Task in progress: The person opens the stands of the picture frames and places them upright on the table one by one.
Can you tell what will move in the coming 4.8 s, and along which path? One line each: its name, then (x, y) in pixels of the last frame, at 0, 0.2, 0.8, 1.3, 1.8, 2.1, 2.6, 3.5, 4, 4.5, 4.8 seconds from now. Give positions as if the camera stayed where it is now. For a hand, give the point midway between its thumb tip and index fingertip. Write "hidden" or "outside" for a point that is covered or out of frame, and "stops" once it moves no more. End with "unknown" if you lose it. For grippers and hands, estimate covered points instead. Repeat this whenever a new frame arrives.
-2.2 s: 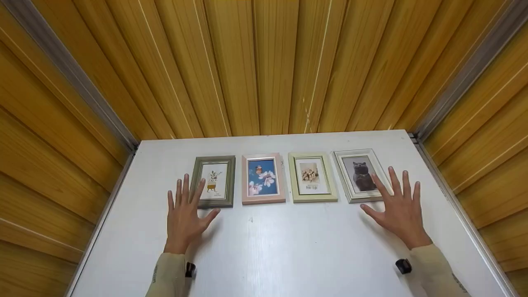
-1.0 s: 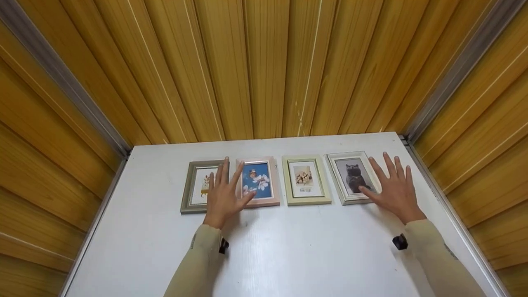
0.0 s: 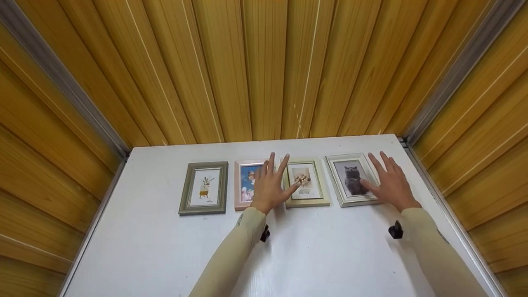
left hand: (298, 173) (307, 169) (332, 177) (345, 183) (352, 187) (353, 190) (350, 192) (347, 198) (347, 196) (345, 190) (344, 186)
right hand: (370, 170) (368, 169) (368, 169) (369, 170) (373, 173) (376, 178) (377, 181) (382, 183) (383, 182) (381, 174) (380, 171)

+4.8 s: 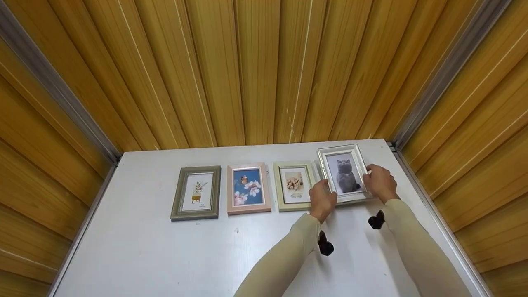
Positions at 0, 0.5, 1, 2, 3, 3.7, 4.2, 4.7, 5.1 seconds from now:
white picture frame with gray cat photo: (344, 174) (344, 170) (343, 165) (346, 160) (345, 163) stops
right hand: (370, 175) (371, 170) (371, 165) (373, 160) (366, 164) (365, 166) (365, 165) (357, 143) (342, 138)

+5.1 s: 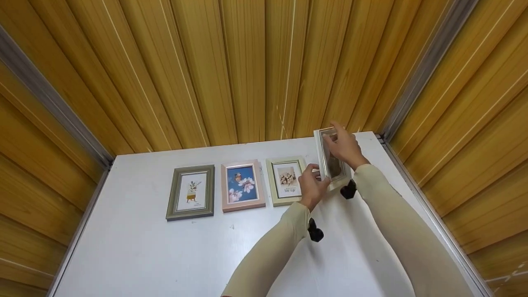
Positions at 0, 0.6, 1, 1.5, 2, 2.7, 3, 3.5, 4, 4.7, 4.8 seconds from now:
left hand: (330, 176) (329, 175) (328, 172) (329, 172) (331, 172) (334, 170) (336, 170) (339, 171) stops
right hand: (331, 131) (318, 135) (317, 134) (318, 134) (319, 133) (322, 132) (326, 130) (333, 128) stops

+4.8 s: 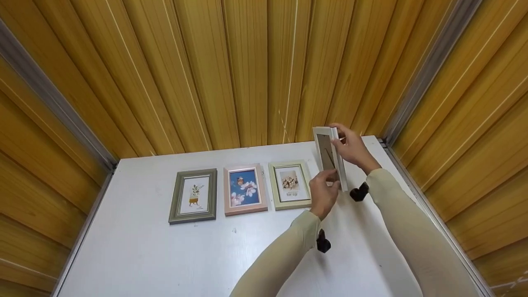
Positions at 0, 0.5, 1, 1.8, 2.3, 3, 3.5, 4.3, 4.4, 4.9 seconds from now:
left hand: (342, 178) (339, 176) (331, 174) (322, 174) (326, 170) (347, 164) (343, 170) (341, 170) (340, 171) (334, 169)

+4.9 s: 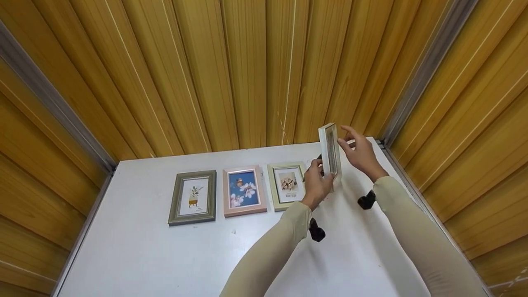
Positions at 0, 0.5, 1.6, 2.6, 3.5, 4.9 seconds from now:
white picture frame with gray cat photo: (331, 153) (333, 157) (340, 161) (342, 164) stops
right hand: (343, 135) (360, 145) (358, 155) (365, 158) stops

